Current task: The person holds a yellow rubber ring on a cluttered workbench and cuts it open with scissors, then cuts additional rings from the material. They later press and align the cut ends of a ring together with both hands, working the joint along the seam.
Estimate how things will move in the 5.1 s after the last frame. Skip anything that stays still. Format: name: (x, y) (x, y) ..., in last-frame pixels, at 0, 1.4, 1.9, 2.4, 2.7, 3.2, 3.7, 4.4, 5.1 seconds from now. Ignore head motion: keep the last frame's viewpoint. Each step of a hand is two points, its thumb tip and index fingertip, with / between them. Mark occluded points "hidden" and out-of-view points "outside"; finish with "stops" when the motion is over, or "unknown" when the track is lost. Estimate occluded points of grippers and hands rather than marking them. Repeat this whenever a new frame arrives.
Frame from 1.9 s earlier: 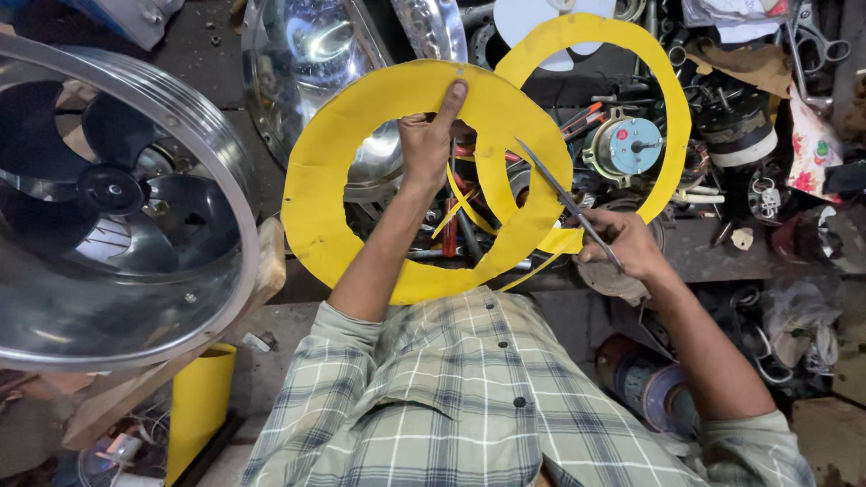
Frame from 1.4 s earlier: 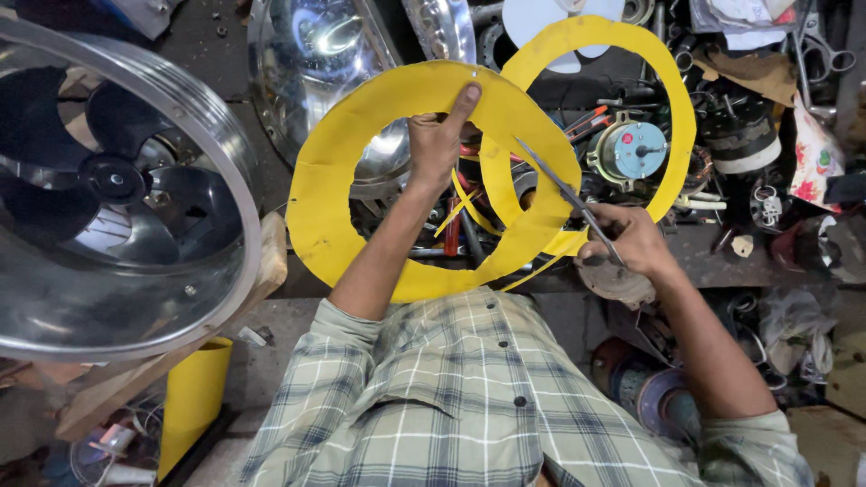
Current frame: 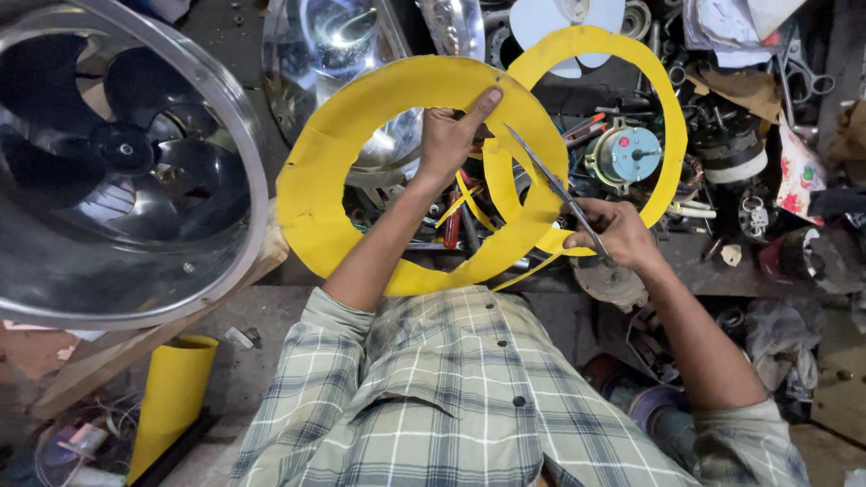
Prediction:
wide yellow rubber ring: (417, 85) (392, 95) (397, 93) (397, 95) (394, 93) (400, 96) (395, 96) (396, 93) (385, 105)
left hand: (495, 95)/(498, 96) (427, 86)/(442, 88) (448, 83)/(460, 90) (456, 84)/(468, 92) (459, 83)/(470, 98) (473, 91)/(479, 100) (474, 93)/(482, 99) (485, 95)/(492, 111) (417, 88)/(447, 96)

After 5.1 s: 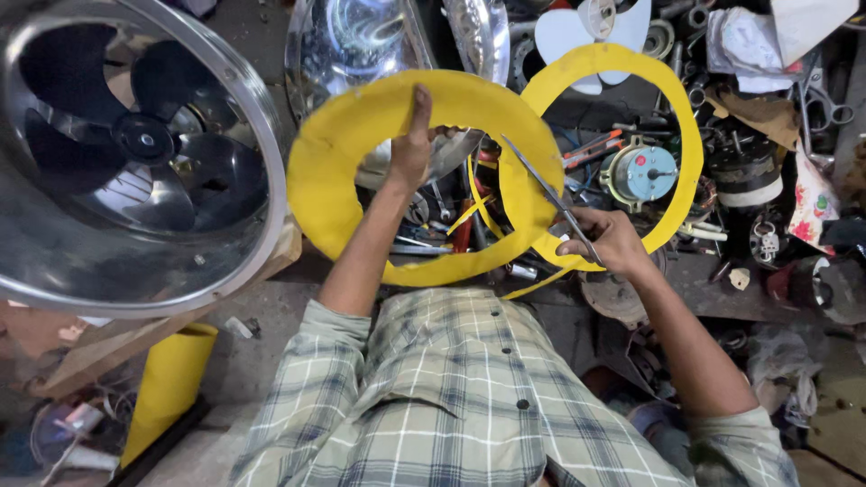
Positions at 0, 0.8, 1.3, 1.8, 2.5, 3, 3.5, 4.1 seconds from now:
wide yellow rubber ring: (399, 104) (420, 83) (422, 74) (418, 72) (424, 93) (407, 76) (413, 67) (413, 63)
left hand: (431, 90)/(460, 99) (486, 72)/(500, 86) (504, 77)/(512, 91) (514, 86)/(516, 102) (494, 99)/(502, 99) (477, 84)/(484, 74) (502, 82)/(509, 88) (513, 92)/(513, 104)

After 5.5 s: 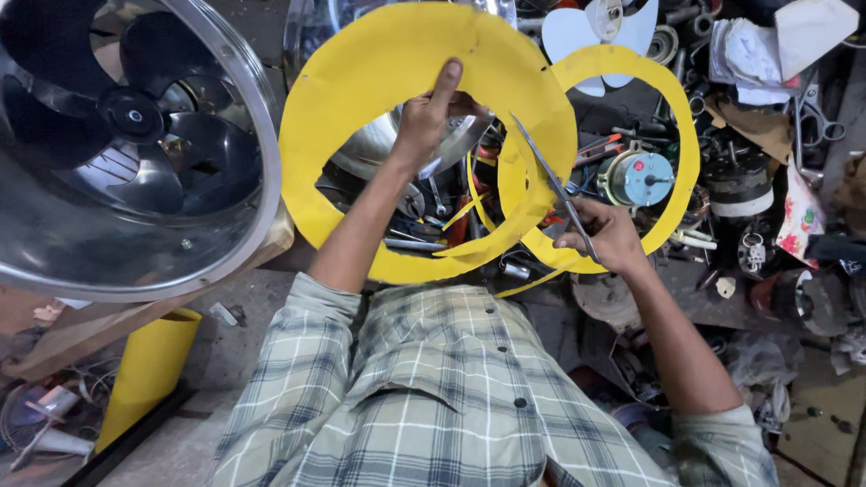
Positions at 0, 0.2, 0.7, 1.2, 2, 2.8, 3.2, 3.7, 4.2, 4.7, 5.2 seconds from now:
wide yellow rubber ring: (417, 55) (418, 50) (423, 61) (424, 55) (427, 57) (442, 82) (442, 83) (449, 95) (451, 94) (440, 95) (447, 85)
large metal scissors: (560, 191) (559, 188) (558, 190) (561, 183) (562, 180) (571, 179) (558, 166) (561, 174) (562, 189) (561, 183) (570, 177)
left hand: (453, 70)/(475, 76) (458, 64)/(477, 70) (466, 72)/(481, 89) (480, 72)/(492, 94) (495, 82)/(499, 106) (472, 90)/(487, 82) (496, 90)/(499, 73) (498, 106)/(496, 99) (486, 114)/(488, 112) (482, 114)/(485, 105) (500, 108)/(499, 101)
right hand: (553, 244)/(554, 211) (552, 239)/(553, 207) (550, 239)/(553, 206) (552, 233)/(558, 196) (555, 229)/(562, 188) (563, 222)/(567, 181) (559, 211)/(555, 172) (571, 225)/(562, 189) (575, 239)/(558, 205) (571, 234)/(562, 200) (578, 228)/(574, 188)

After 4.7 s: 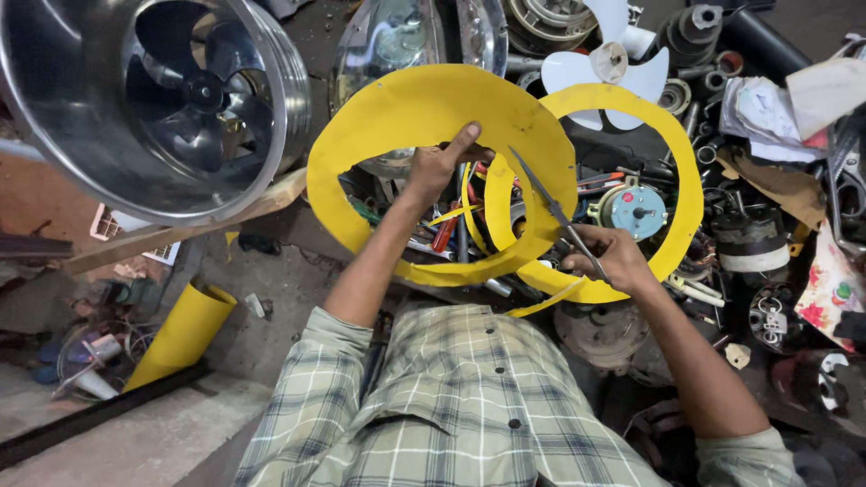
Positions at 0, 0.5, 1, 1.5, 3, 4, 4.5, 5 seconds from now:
wide yellow rubber ring: (440, 108) (447, 100) (444, 93) (434, 92) (431, 101) (425, 88) (420, 84) (428, 103)
large metal scissors: (559, 214) (569, 208) (574, 201) (574, 190) (567, 172) (570, 161) (568, 156) (568, 153)
left hand: (473, 128)/(482, 124) (489, 124)/(495, 121) (492, 122)/(500, 120) (502, 129)/(504, 128) (484, 128)/(495, 123) (480, 126)/(494, 130) (487, 124)/(496, 131) (484, 130)/(494, 129)
right hand: (561, 264)/(561, 233) (569, 258)/(575, 222) (573, 254)/(581, 218) (577, 246)/(580, 204) (575, 232)/(581, 187) (581, 221)/(585, 175) (580, 221)/(581, 171) (581, 217)/(584, 167)

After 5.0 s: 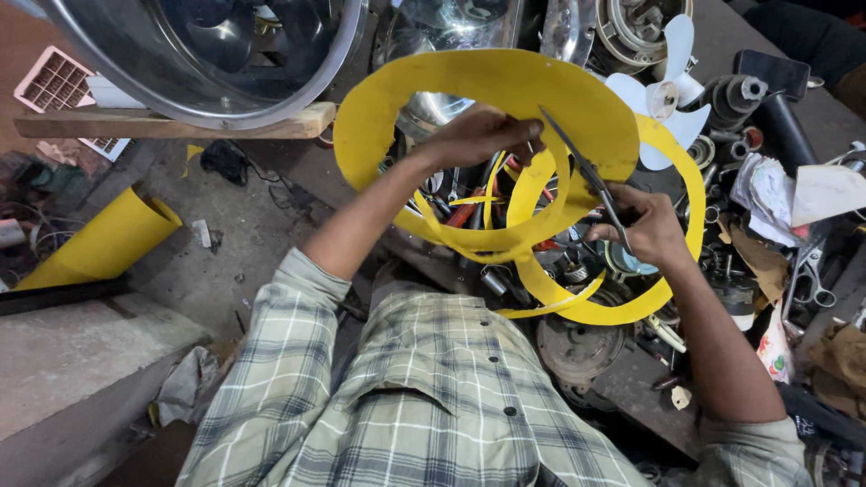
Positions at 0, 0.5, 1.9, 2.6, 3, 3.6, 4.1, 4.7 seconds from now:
wide yellow rubber ring: (484, 80) (480, 49) (489, 65) (478, 70) (472, 63) (478, 66) (476, 73) (454, 58)
large metal scissors: (591, 174) (582, 177) (575, 178) (578, 169) (569, 168) (573, 166) (576, 161) (567, 158)
left hand: (533, 126)/(537, 129) (517, 99)/(523, 99) (523, 123)/(527, 131) (530, 126)/(532, 136) (506, 99)/(516, 109) (515, 108)/(513, 125) (521, 118)/(521, 133) (479, 51)/(502, 46)
right hand: (587, 238)/(599, 192) (583, 240)/(592, 198) (578, 243)/(586, 194) (583, 232)/(590, 188) (577, 231)/(580, 191) (578, 230)/(583, 182) (581, 223)/(587, 175) (573, 223)/(575, 179)

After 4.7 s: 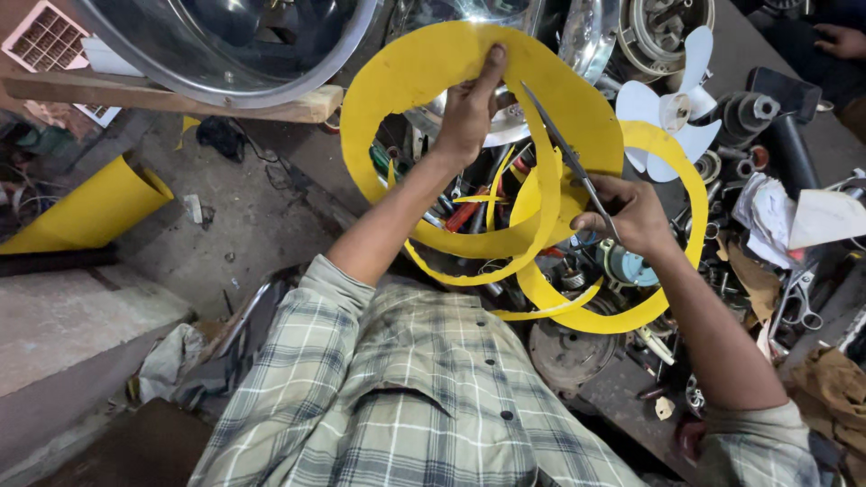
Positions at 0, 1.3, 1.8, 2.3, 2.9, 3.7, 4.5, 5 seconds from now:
wide yellow rubber ring: (471, 53) (454, 70) (420, 61) (448, 79) (444, 82) (429, 54) (422, 50) (422, 48)
large metal scissors: (574, 164) (570, 170) (568, 177) (568, 178) (570, 184) (565, 185) (561, 186) (558, 184)
left hand: (498, 48)/(520, 45) (509, 67)/(522, 68) (522, 83)/(532, 82) (514, 84)/(531, 86) (516, 93)/(538, 104) (499, 81)/(517, 84) (509, 96)/(528, 104) (478, 69)/(503, 67)
right hand: (575, 229)/(579, 185) (571, 231)/(578, 189) (574, 238)/(582, 194) (580, 233)/(568, 205) (580, 243)/(575, 209) (576, 245)/(573, 206) (570, 247)/(571, 207) (565, 241)/(567, 201)

